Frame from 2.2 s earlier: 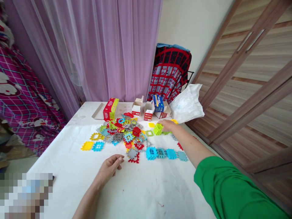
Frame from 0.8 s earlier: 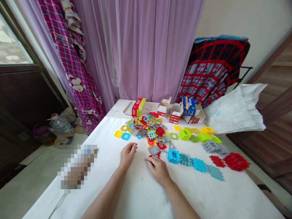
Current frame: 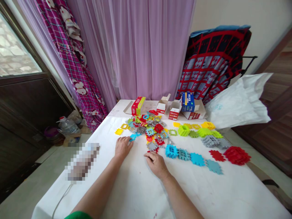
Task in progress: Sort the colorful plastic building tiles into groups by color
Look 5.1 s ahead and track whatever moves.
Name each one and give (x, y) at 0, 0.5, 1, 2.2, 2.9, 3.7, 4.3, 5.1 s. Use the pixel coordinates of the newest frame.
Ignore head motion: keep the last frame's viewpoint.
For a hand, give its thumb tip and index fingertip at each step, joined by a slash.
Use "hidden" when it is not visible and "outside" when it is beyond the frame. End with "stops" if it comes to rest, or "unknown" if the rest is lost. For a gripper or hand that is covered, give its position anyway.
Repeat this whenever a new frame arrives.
bright blue tile with square hole: (133, 137) (134, 140) (133, 142) (139, 149) (141, 148) (140, 148) (151, 145) (172, 148)
left hand: (132, 141)/(132, 139) (131, 141)/(133, 145) (129, 141)/(131, 145) (136, 153)/(137, 146) (128, 141)/(130, 141) (125, 139)/(127, 139) stops
right hand: (148, 157)/(143, 157) (148, 157)/(143, 157) (148, 157)/(143, 157) (148, 158)/(143, 157) (150, 155)/(145, 153) (140, 152)/(139, 146) (151, 151)/(149, 139) (174, 153)/(170, 140)

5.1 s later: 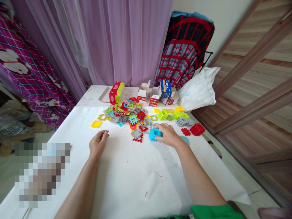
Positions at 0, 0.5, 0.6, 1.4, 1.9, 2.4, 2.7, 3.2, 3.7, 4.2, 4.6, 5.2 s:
solid gray tile: (137, 134) (137, 134) (137, 134) (132, 134) (126, 137) (126, 139) (136, 134) (192, 115) (173, 124) stops
left hand: (106, 132)/(108, 132) (107, 132)/(108, 132) (107, 132)/(108, 133) (109, 133)/(110, 132) (123, 136)/(122, 140) (124, 138)/(123, 142) (123, 137)/(125, 140) (126, 138)/(126, 141) stops
right hand: (157, 137)/(153, 126) (151, 136)/(146, 132) (147, 138)/(142, 136) (133, 138)/(132, 138) (130, 136)/(129, 135) (128, 145)/(125, 134) (137, 140)/(135, 129) (188, 121)/(188, 112) (176, 128)/(172, 120) (181, 136)/(177, 131) (186, 143)/(180, 135) (175, 132)/(171, 130)

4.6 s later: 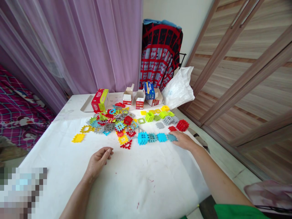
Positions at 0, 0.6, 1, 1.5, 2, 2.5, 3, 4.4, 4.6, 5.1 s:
gray-blue window tile: (120, 126) (120, 126) (120, 126) (120, 126) (120, 126) (119, 126) (114, 146) (156, 132) (155, 136) (154, 136)
left hand: (112, 149)/(113, 150) (111, 149)/(112, 150) (110, 149)/(111, 150) (111, 148)/(112, 149) (116, 132)/(115, 125) (119, 131)/(116, 126) (112, 152)/(110, 144) (112, 154)/(110, 141) (112, 153)/(111, 144) (111, 153)/(111, 146)
right hand: (174, 141)/(168, 134) (161, 132)/(157, 131) (119, 155)/(112, 157) (120, 154)/(114, 157) (125, 148)/(120, 149) (124, 150)/(118, 151) (125, 148)/(121, 146) (157, 137)/(154, 126) (157, 140)/(152, 130) (156, 139)/(151, 129)

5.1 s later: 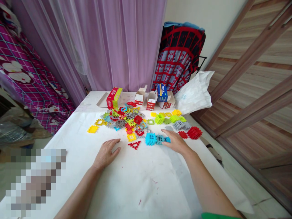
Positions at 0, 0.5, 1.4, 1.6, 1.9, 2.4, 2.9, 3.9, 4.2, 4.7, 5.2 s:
gray-blue window tile: (162, 139) (151, 124) (158, 123) (170, 128) (170, 131) (152, 133) (171, 130) (161, 137) stops
right hand: (164, 141)/(160, 131) (152, 125)/(150, 125) (161, 123)/(160, 122) (172, 127)/(172, 129) (173, 133)/(173, 135) (157, 135)/(158, 137) (175, 130)/(175, 134) (163, 143)/(161, 133) (162, 144)/(158, 135) (162, 144)/(158, 134) (168, 133)/(165, 125)

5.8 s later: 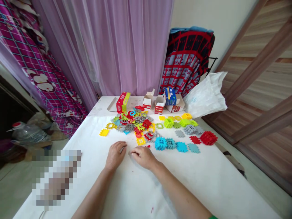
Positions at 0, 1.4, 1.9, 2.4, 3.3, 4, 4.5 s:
left hand: (126, 147)/(128, 146) (125, 147)/(128, 146) (125, 148)/(128, 146) (125, 149)/(129, 147) (129, 153)/(128, 144) stops
right hand: (134, 154)/(129, 155) (136, 152)/(131, 153) (138, 150)/(134, 150) (138, 150)/(133, 151) (138, 154)/(133, 153) stops

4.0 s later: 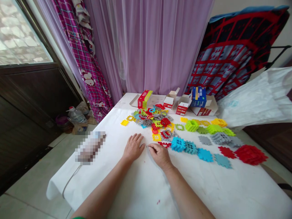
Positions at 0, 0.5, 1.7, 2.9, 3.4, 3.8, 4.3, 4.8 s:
gray lattice tile: hidden hidden (139, 121) (140, 124) (143, 133) (144, 132) (144, 133) (149, 138)
gray open frame tile: hidden hidden hidden (138, 123) (139, 130) (140, 130) (142, 131) (143, 130)
left hand: (144, 145)/(144, 137) (143, 145)/(144, 138) (145, 142)/(144, 133) (141, 124)/(141, 124) (135, 129)/(136, 128) (146, 137)/(142, 128) (144, 138)/(143, 129) (145, 141)/(146, 135)
right hand: (151, 148)/(147, 146) (151, 148)/(146, 147) (150, 142)/(146, 141) (153, 140)/(148, 139) (153, 141)/(148, 140) (152, 141)/(148, 140) (154, 140)/(151, 136) (155, 139)/(152, 135)

